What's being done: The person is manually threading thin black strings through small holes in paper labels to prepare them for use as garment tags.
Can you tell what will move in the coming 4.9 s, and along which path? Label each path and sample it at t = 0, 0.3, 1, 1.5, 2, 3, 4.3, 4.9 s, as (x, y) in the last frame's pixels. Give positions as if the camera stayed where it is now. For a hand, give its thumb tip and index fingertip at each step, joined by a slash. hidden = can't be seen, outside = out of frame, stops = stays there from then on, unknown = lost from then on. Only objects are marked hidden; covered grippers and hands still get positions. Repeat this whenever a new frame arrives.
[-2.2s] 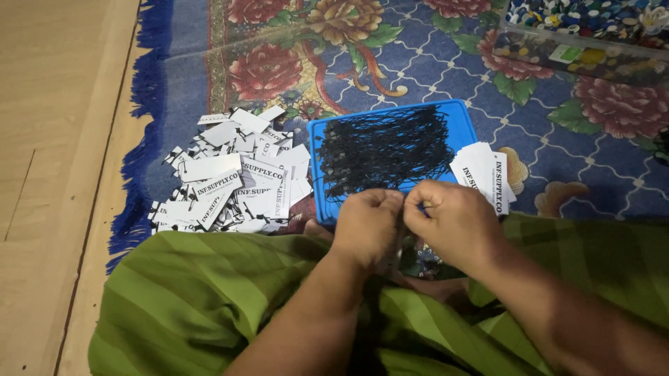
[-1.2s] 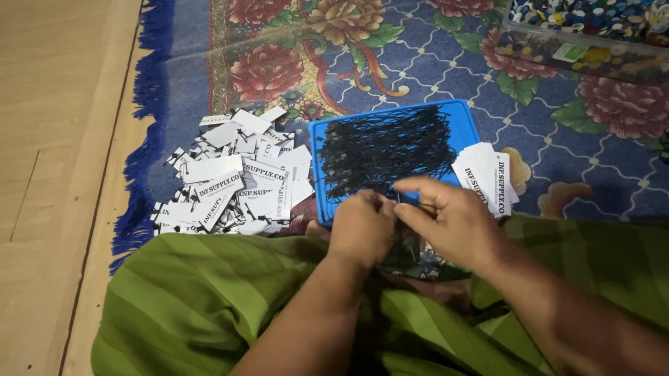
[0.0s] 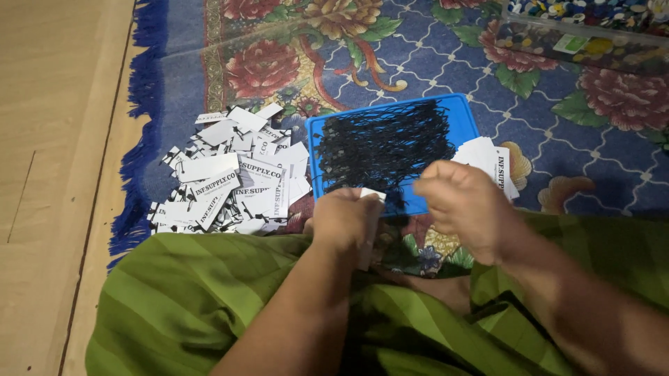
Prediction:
white printed paper label: (369, 228) (383, 219) (392, 231) (384, 229) (388, 227) (401, 228) (389, 219) (389, 228)
left hand: (374, 198)/(370, 197) (387, 192)/(386, 188) (398, 205)/(400, 205) (385, 190)/(390, 186) (385, 191)/(392, 189) (392, 178)/(397, 188) (388, 189)/(379, 185) (393, 196)/(396, 195)
right hand: (418, 183)/(424, 198) (404, 206)/(395, 205) (397, 220)/(402, 217) (399, 207)/(394, 209) (405, 198)/(400, 194) (401, 192)/(397, 191) (395, 197)/(395, 197) (399, 199)/(396, 202)

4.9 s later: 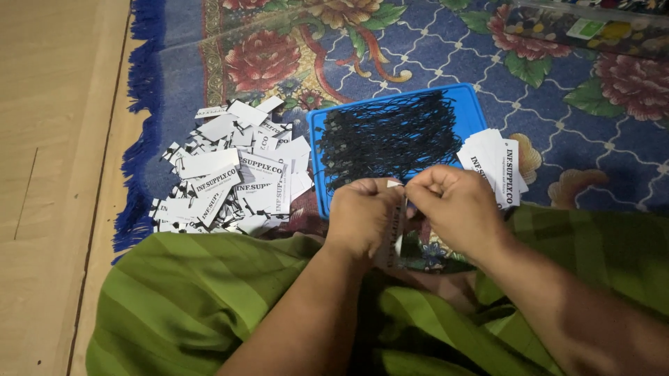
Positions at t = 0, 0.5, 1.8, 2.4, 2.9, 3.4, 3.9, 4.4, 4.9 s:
white printed paper label: (395, 225) (390, 218) (419, 222) (401, 218) (396, 227) (388, 224) (407, 235) (410, 236) (416, 229)
left hand: (399, 192)/(402, 190) (388, 184)/(390, 176) (389, 192)/(393, 198) (388, 187)/(386, 193) (394, 181)/(402, 200) (403, 207)/(403, 207) (387, 192)/(395, 192) (385, 185)/(387, 189) (383, 185)/(385, 191)
right hand: (405, 196)/(402, 198) (408, 191)/(402, 192) (406, 197)/(408, 189) (405, 189)/(400, 190) (400, 201)/(396, 202) (413, 198)/(406, 197) (403, 195)/(395, 186) (399, 204)/(398, 196) (407, 191)/(399, 193)

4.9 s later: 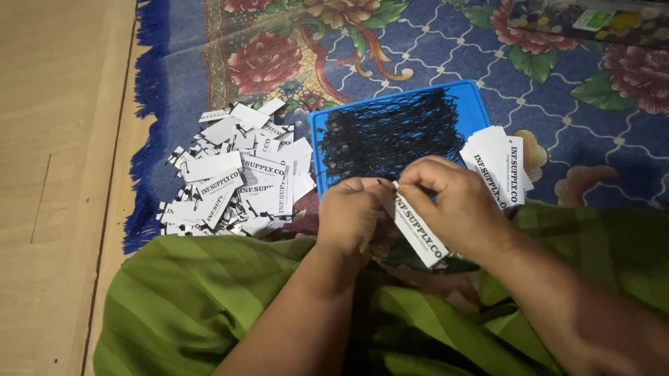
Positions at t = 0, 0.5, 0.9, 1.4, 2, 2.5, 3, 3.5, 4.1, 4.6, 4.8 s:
white printed paper label: (417, 228) (412, 234) (406, 214) (360, 159) (268, 200) stops
white printed paper label: (513, 170) (513, 170) (513, 170) (513, 170) (521, 158) (516, 160) (507, 171) (442, 167) (368, 178) (372, 174) (375, 173)
thin black string: hidden hidden hidden hidden hidden hidden hidden hidden (409, 199) (395, 177) (392, 176)
left hand: (385, 183)/(387, 189) (387, 185)/(389, 185) (399, 192)/(402, 188) (369, 188)/(370, 193) (337, 175)/(337, 168) (372, 178)/(377, 179) (381, 180)/(384, 180) (401, 180)/(390, 181) (381, 198)/(384, 190) (390, 184)/(395, 183) (387, 184)/(394, 175)
right hand: (408, 189)/(400, 191) (406, 191)/(404, 194) (421, 177)/(419, 179) (440, 169)/(434, 155) (496, 186)/(509, 167) (498, 169)/(510, 187) (523, 171)/(534, 175) (469, 165)/(466, 157) (420, 210)/(420, 200) (407, 182)/(397, 176) (404, 180)/(395, 176)

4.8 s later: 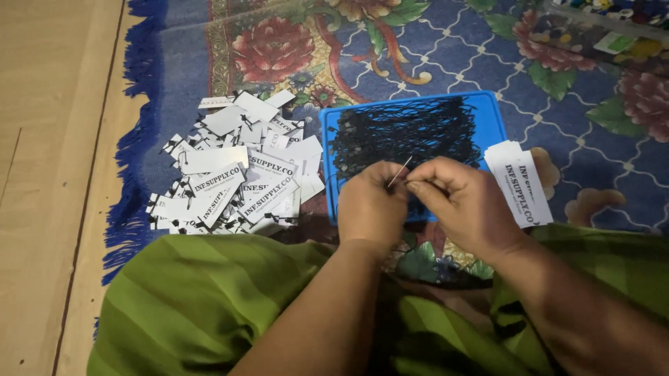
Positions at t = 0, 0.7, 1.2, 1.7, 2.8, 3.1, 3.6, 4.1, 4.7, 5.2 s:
white printed paper label: (396, 180) (381, 172) (407, 176) (416, 193) (430, 215) (425, 239) (429, 239) (447, 232) (397, 236) (414, 227)
thin black string: (405, 183) hidden hidden (435, 189) hidden hidden hidden hidden (415, 196) (421, 202)
left hand: (398, 190)/(404, 182) (365, 180)/(374, 177) (428, 185)/(423, 188) (445, 195)/(435, 203) (432, 199)/(437, 202) (423, 201)/(434, 205) (421, 204)/(416, 212) (436, 192)/(431, 193) (388, 206)/(405, 215) (414, 195)/(408, 189)
right hand: (417, 187)/(408, 183) (506, 178)/(512, 200) (489, 172)/(487, 183) (436, 203)/(438, 215) (451, 200)/(450, 207) (446, 208)/(448, 209) (440, 207)/(435, 190) (441, 206)/(440, 216) (477, 184)/(465, 189) (432, 216)/(425, 214)

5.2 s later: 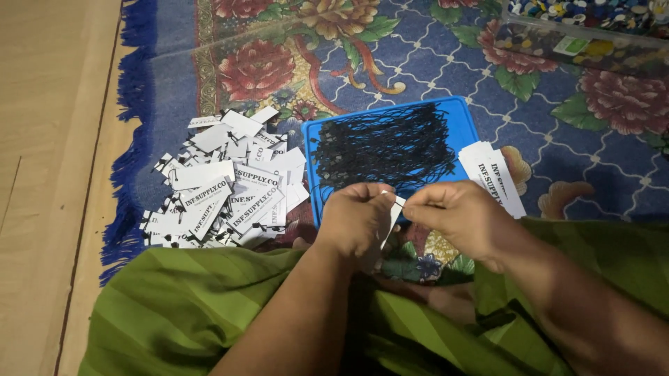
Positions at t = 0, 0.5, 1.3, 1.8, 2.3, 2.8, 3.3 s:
thin black string: (399, 204) hidden hidden hidden (398, 195) (399, 190) (397, 177)
left hand: (393, 197)/(388, 192) (407, 191)/(408, 205) (400, 197)/(403, 195) (390, 197)/(392, 199) (386, 192)/(395, 190) (391, 190)/(394, 188) (387, 183)/(389, 175)
right hand: (408, 216)/(402, 215) (405, 220)/(404, 222) (412, 210)/(408, 212) (406, 209)/(399, 205) (397, 201)/(396, 205) (404, 198)/(405, 201) (410, 189)/(404, 187)

